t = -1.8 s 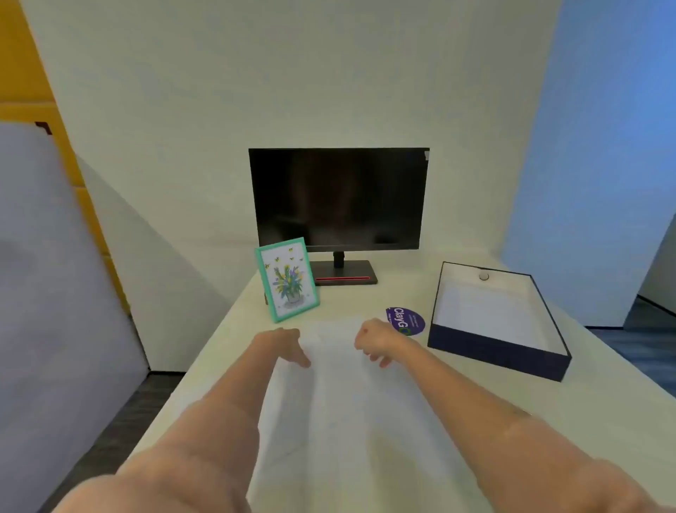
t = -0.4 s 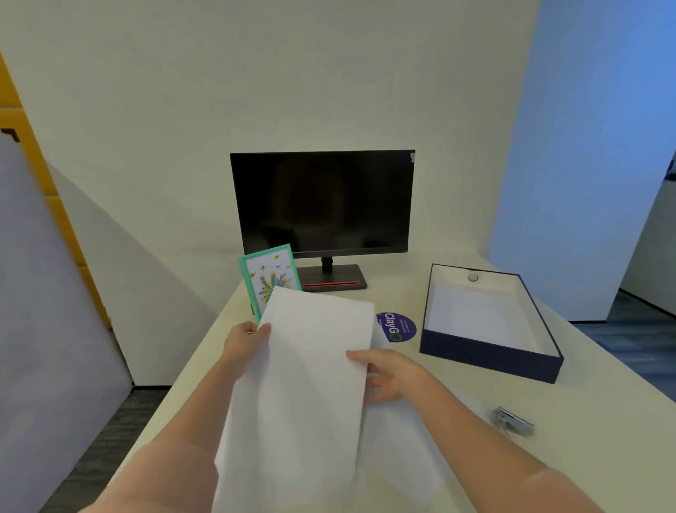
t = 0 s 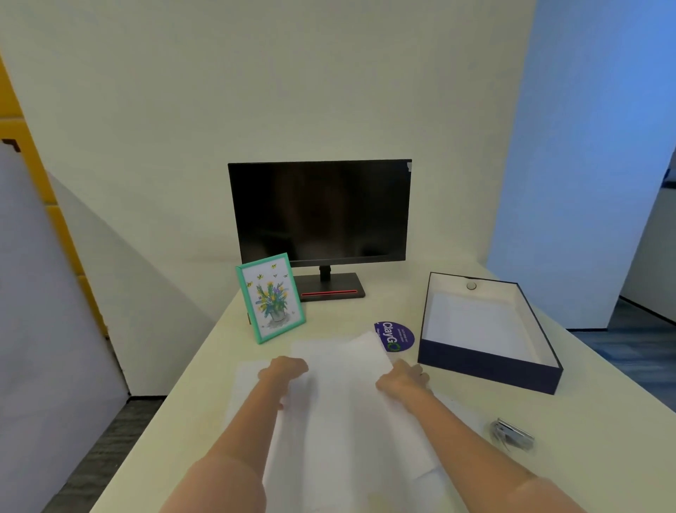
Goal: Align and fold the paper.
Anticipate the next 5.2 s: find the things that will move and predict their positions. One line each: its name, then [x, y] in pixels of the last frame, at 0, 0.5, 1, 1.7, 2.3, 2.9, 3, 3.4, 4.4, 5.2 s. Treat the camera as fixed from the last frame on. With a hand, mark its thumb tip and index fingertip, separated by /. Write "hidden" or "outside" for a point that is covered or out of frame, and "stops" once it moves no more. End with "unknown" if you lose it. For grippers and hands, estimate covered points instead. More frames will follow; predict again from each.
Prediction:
stack of white paper sheets: [338, 421] [349, 416] [354, 414] [348, 435] [341, 418] [309, 428] [310, 427] [322, 363] [326, 335] [337, 340]
left hand: [306, 371]/[292, 375] [297, 374]/[286, 379] [273, 381]/[273, 382] [298, 398]/[281, 389] [258, 388]/[248, 388] [258, 388]/[251, 391] [258, 388]/[252, 391] [282, 332]/[272, 336] [295, 279]/[242, 239] [290, 320]/[279, 310]
right hand: [386, 382]/[396, 370] [392, 377]/[396, 372] [413, 365]/[409, 363] [386, 401]/[403, 363] [390, 386]/[390, 376] [347, 393]/[353, 387] [353, 398]/[357, 388] [366, 352]/[361, 334] [383, 269]/[368, 247] [394, 321]/[392, 307]

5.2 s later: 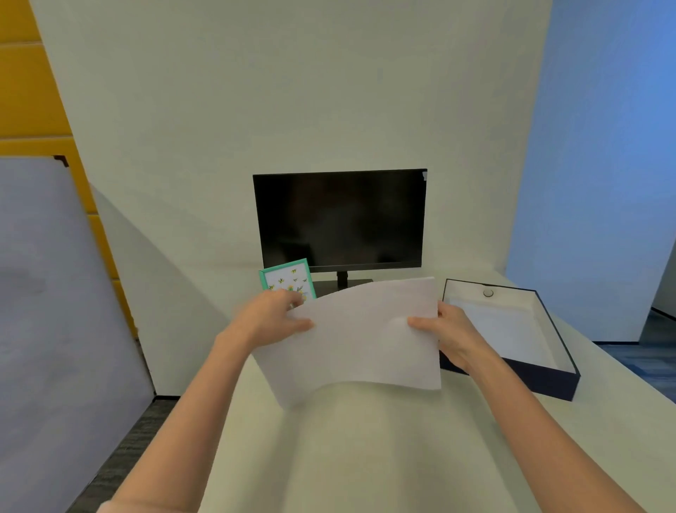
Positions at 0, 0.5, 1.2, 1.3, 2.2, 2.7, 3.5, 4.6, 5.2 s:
stack of white paper sheets: [354, 338] [349, 352] [349, 347] [347, 337] [349, 341] [348, 345] [345, 350] [350, 428] [348, 430]
left hand: [310, 319]/[300, 310] [284, 319]/[276, 276] [283, 319]/[284, 306] [293, 292]/[293, 283] [301, 283]/[291, 244] [295, 273]/[293, 254] [282, 258]/[290, 236] [305, 361]/[297, 345] [298, 354]/[301, 351]
right hand: [408, 323]/[406, 309] [416, 308]/[422, 268] [430, 319]/[415, 309] [418, 322]/[408, 313] [397, 287]/[416, 243] [408, 277]/[391, 253] [404, 265]/[388, 238] [388, 365]/[375, 347] [388, 366]/[376, 347]

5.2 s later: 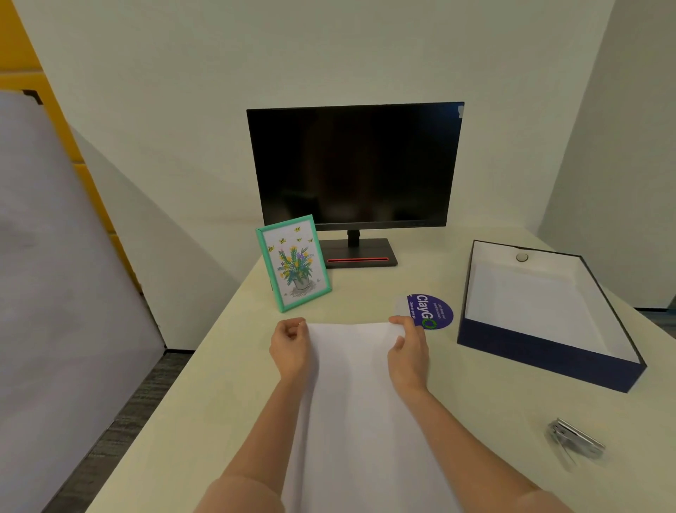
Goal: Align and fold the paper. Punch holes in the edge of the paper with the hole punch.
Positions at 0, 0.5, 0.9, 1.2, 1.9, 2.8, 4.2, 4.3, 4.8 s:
stack of white paper sheets: [357, 413] [356, 411] [359, 412] [359, 413] [368, 411] [371, 410] [368, 404] stops
small silver stapler-style punch: [576, 439] [576, 439] [576, 439] [576, 439] [576, 439] [430, 355] [326, 314] [324, 316] [317, 316]
left hand: [302, 327]/[305, 323] [294, 326]/[300, 315] [307, 351]/[291, 332] [304, 350]/[302, 346] [303, 350]/[305, 354] [302, 349]/[305, 353] stops
right hand: [405, 342]/[391, 320] [405, 341]/[392, 320] [406, 342]/[393, 320] [406, 341]/[394, 319] [406, 333]/[413, 307] [425, 374]/[423, 355] [327, 324]/[320, 303] [326, 326]/[318, 305] [319, 323]/[309, 304]

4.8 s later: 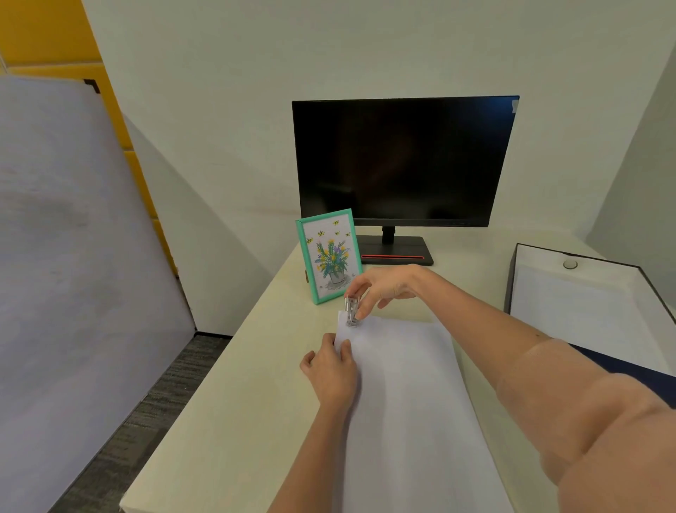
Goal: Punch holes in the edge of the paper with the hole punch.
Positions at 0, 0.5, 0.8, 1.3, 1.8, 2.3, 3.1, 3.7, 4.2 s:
small silver stapler-style punch: [352, 311] [351, 311] [352, 312] [354, 316] [356, 314] [355, 313] [400, 320] [394, 318] [393, 319]
right hand: [357, 317]/[346, 298] [348, 317]/[345, 297] [352, 317]/[347, 298] [353, 314]/[354, 300] [357, 319]/[353, 302] [353, 320]/[349, 300] [403, 325]/[394, 309] [393, 322]/[387, 308] [392, 322]/[386, 310]

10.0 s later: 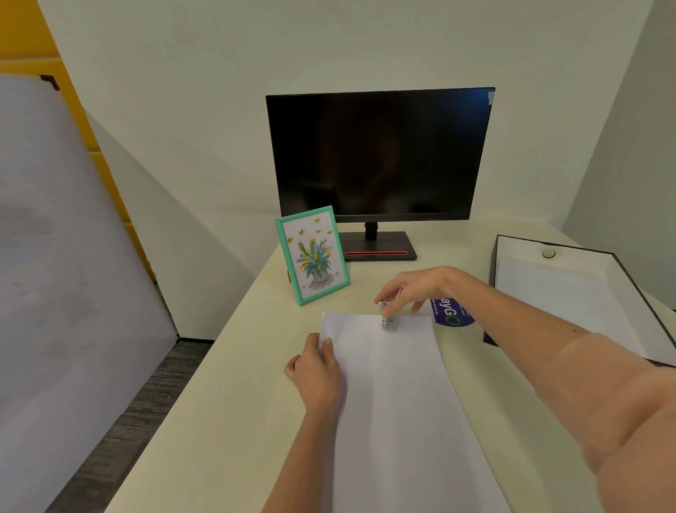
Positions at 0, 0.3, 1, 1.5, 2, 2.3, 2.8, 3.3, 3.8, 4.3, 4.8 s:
small silver stapler-style punch: [388, 315] [384, 317] [421, 320] [416, 318] [420, 318] [418, 318] [417, 319] [417, 323] [416, 320] stops
right hand: [382, 311]/[376, 301] [377, 313]/[371, 303] [410, 314]/[407, 305] [407, 313]/[403, 305] [410, 312]/[406, 304] [409, 313]/[403, 304] [407, 314]/[401, 305] [407, 313]/[409, 312] [404, 311]/[409, 310] [413, 323]/[404, 308] [409, 315]/[403, 305]

